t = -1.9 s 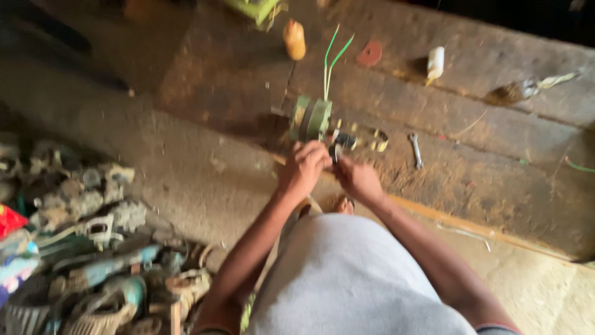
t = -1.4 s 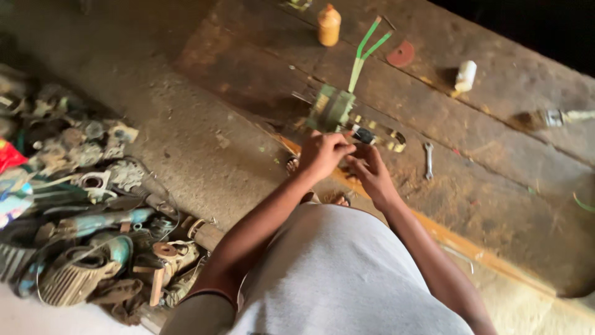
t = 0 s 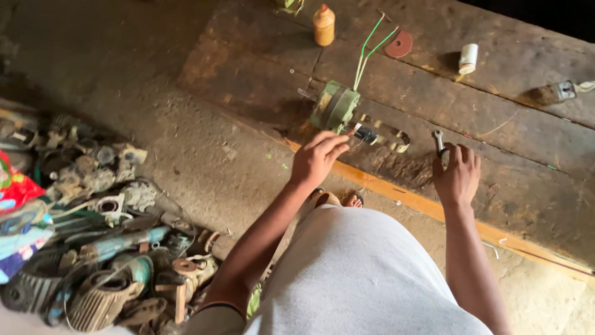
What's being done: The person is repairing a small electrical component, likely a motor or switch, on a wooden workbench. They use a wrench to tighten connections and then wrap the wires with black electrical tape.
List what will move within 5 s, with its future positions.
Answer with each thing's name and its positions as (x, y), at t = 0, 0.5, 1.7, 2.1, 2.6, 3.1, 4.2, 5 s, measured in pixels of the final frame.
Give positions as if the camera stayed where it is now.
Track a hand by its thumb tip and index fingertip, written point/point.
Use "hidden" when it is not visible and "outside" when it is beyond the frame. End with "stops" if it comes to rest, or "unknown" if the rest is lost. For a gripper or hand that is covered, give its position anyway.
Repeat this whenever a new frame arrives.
black electrical tape roll: (446, 158) (460, 176) (460, 176) (460, 176) (460, 176) (460, 176) (470, 170) (377, 192)
red and yellow motor lead wires: (351, 133) (363, 146) (394, 163) (392, 160) (400, 164) (384, 163) (384, 160) (365, 157)
left hand: (347, 146)/(344, 138) (357, 149)/(354, 145) (392, 165)/(391, 161) (393, 165)/(399, 157) (380, 166)/(395, 160) (374, 168)/(385, 161) (388, 166)/(379, 160) (364, 184)/(362, 180)
right hand: (436, 156)/(446, 143) (384, 162)/(380, 154) (397, 164)/(401, 171) (392, 162)/(396, 159) (402, 167)/(397, 169) (390, 170)/(393, 167) (460, 182)/(464, 180) (373, 206)/(377, 200)

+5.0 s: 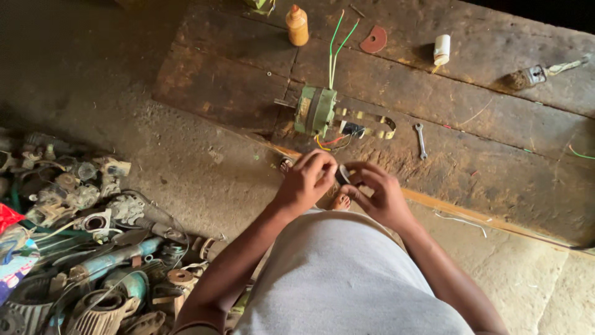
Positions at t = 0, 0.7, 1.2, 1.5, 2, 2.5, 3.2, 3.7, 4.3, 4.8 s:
black electrical tape roll: (342, 175) (349, 144) (348, 145) (349, 144) (349, 123) (345, 125) (350, 145) (347, 146) (356, 132) (340, 130)
red and yellow motor lead wires: (332, 143) (346, 136) (346, 137) (347, 135) (342, 136) (351, 142) (348, 140) (340, 141) stops
left hand: (334, 170)/(332, 166) (343, 136)/(341, 132) (343, 137)/(339, 130) (343, 138)/(343, 133) (345, 141)/(340, 137) (347, 135)/(339, 135) (348, 139)/(341, 136) (335, 146)/(339, 133) (343, 142)/(337, 137) (342, 146)/(338, 139)
right hand: (345, 190)/(349, 183) (353, 152)/(353, 144) (345, 146)/(351, 141) (349, 149)/(352, 141) (358, 133)/(357, 119) (351, 146)/(355, 137) (345, 151)/(351, 142) (347, 155)/(352, 148) (368, 135)/(360, 130) (352, 132)/(352, 129)

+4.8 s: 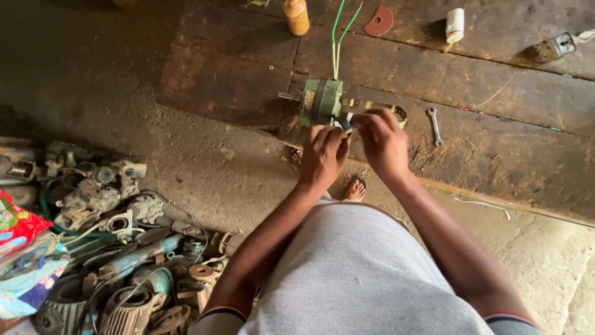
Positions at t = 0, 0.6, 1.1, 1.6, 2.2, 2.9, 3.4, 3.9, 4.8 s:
black electrical tape roll: (345, 124) (353, 132) (349, 138) (359, 141) (340, 118) (341, 122) (346, 130) stops
left hand: (348, 140)/(343, 133) (352, 140)/(347, 131) (336, 136)/(337, 124) (347, 129)/(341, 127) (344, 137)/(339, 125) (344, 128)/(338, 127) (342, 129)/(339, 124) (337, 137)/(338, 120) (340, 144)/(342, 118)
right hand: (357, 125)/(357, 122) (352, 143)/(356, 135) (350, 146)/(350, 139) (368, 134)/(359, 138) (347, 128)/(347, 112) (349, 138)/(354, 129) (345, 139)/(355, 129) (346, 136)/(359, 130) (352, 142)/(356, 135)

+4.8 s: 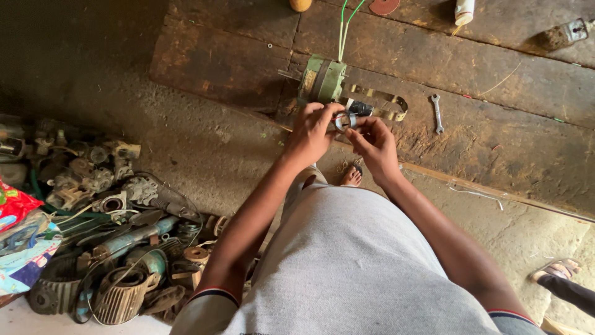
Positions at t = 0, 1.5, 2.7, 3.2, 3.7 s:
black electrical tape roll: (345, 121) (342, 121) (340, 122) (348, 130) (349, 133)
left hand: (338, 134)/(340, 107) (343, 127)/(337, 120) (336, 131)/(333, 108) (332, 129)/(333, 121) (360, 148)/(350, 134)
right hand: (350, 132)/(355, 126) (355, 126)/(344, 113) (357, 121)/(347, 115) (359, 129)/(341, 119) (351, 125)/(345, 118)

